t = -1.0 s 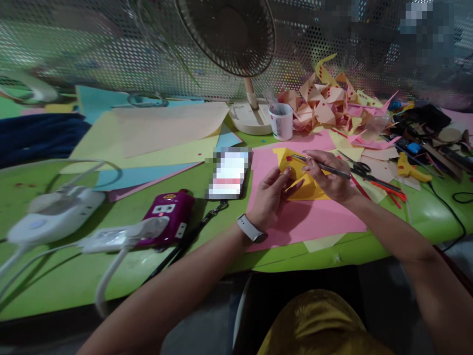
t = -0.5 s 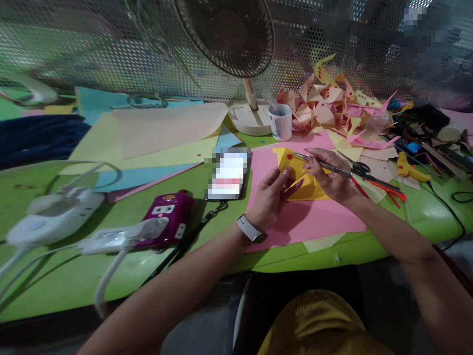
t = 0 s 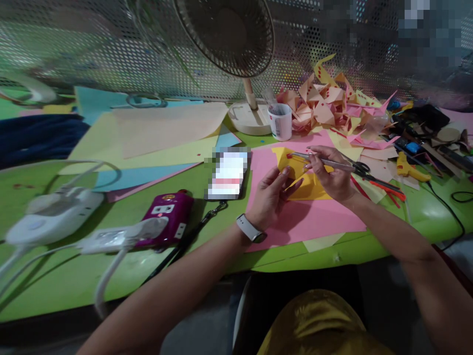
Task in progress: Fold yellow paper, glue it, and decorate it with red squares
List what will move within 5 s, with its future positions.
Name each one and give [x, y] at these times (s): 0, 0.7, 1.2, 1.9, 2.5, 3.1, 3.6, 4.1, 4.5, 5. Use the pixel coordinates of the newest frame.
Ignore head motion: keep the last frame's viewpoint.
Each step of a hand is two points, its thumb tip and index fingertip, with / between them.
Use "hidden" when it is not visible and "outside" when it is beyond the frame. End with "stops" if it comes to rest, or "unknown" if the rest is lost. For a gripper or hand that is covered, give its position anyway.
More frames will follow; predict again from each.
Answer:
folded yellow paper with red square: [296, 171] [297, 170] [297, 171] [301, 171] [303, 169] [295, 181] [300, 181] [306, 171] [313, 165] [316, 182]
metal tweezers: [321, 161] [322, 162] [322, 162] [325, 160] [322, 157] [310, 164] [312, 159] [322, 153] [330, 148] [327, 147]
left hand: [291, 170]/[287, 172] [293, 169]/[288, 171] [293, 170]/[289, 170] [295, 173]/[291, 170] [294, 172]/[289, 172] [294, 168]/[291, 171] [278, 161]/[295, 164] [280, 155]/[279, 163] [286, 163]/[284, 172] [301, 177]/[296, 183]
right hand: [310, 159]/[307, 150] [311, 159]/[306, 149] [310, 158]/[306, 150] [311, 157]/[305, 149] [306, 154]/[303, 153] [293, 171]/[292, 169] [299, 167]/[293, 166] [307, 156]/[305, 155] [315, 149]/[312, 146] [312, 151]/[311, 153]

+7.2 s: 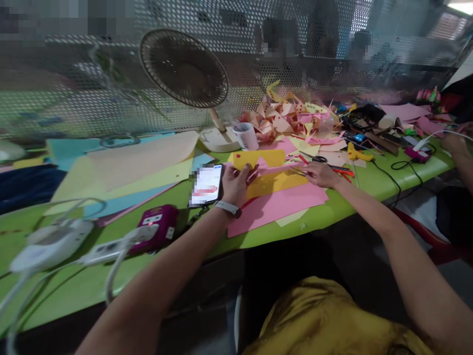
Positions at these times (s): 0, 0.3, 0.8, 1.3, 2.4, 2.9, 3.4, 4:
left hand: [253, 163]/[243, 167] [254, 162]/[245, 168] [260, 163]/[253, 165] [255, 161]/[249, 162] [253, 161]/[245, 163] [253, 161]/[247, 163] [257, 163]/[249, 165] [259, 163]/[251, 166]

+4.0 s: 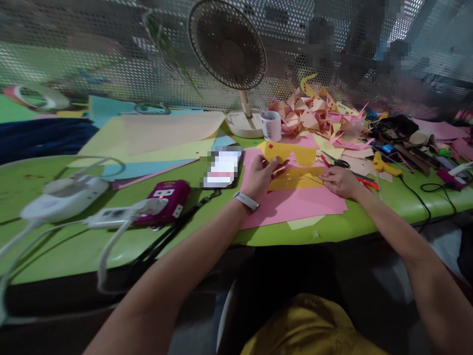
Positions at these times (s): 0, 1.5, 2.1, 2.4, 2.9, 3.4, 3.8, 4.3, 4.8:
folded yellow paper with red square: [287, 153] [278, 148] [277, 148] [277, 147] [276, 148] [281, 149] [284, 150] stops
metal tweezers: [317, 178] [316, 178] [342, 142] [332, 167] [320, 180] [320, 180] [320, 180] [320, 180] hidden
yellow hot glue gun: [384, 166] [384, 166] [384, 166] [384, 166] [382, 164] [381, 163] [379, 139] [304, 156] [300, 161]
left hand: [281, 157]/[272, 158] [270, 153]/[258, 160] [268, 153]/[257, 162] [270, 153]/[258, 161] [270, 153]/[257, 160] [275, 155]/[268, 153] [275, 155]/[275, 156] [282, 160]/[280, 160] [285, 161]/[283, 161]
right hand: [324, 181]/[318, 178] [323, 185]/[327, 182] [345, 146]/[338, 142] [330, 156]/[334, 163] [366, 155]/[363, 155] [380, 171]/[383, 162] [376, 148]/[377, 148] [296, 163]/[300, 166] [290, 169]/[287, 157]

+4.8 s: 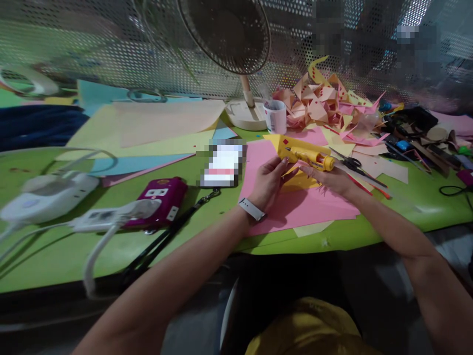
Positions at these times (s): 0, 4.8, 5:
yellow hot glue gun: [310, 160] hidden [323, 157]

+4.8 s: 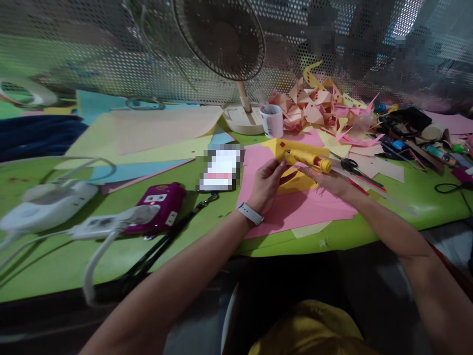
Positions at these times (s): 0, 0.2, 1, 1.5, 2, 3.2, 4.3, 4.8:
folded yellow paper with red square: [293, 150] [291, 151] [283, 148] [280, 146] stops
metal tweezers: hidden hidden [328, 181] [328, 181] [325, 174] [334, 152] [327, 146] [326, 146]
yellow hot glue gun: hidden [317, 159] [392, 159] [394, 162] [395, 167] stops
left hand: [289, 162]/[289, 162] [288, 160]/[289, 162] [275, 155]/[271, 159] [271, 153]/[267, 156] [266, 152]/[263, 153] stops

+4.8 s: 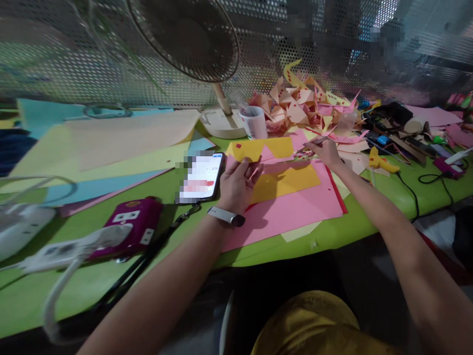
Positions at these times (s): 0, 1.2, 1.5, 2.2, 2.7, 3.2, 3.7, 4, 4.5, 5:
metal tweezers: [311, 146] [313, 145] [312, 146] [311, 148] [310, 147] [311, 147] [311, 146] [307, 147] [302, 151] [301, 151]
right hand: [299, 141]/[309, 149] [304, 140]/[309, 147] [303, 140]/[308, 147] [301, 142]/[305, 148] [302, 141]/[306, 148] [301, 141]/[306, 148] [303, 140]/[308, 148] [299, 143]/[302, 148] [295, 146]/[297, 153] [294, 146]/[295, 153]

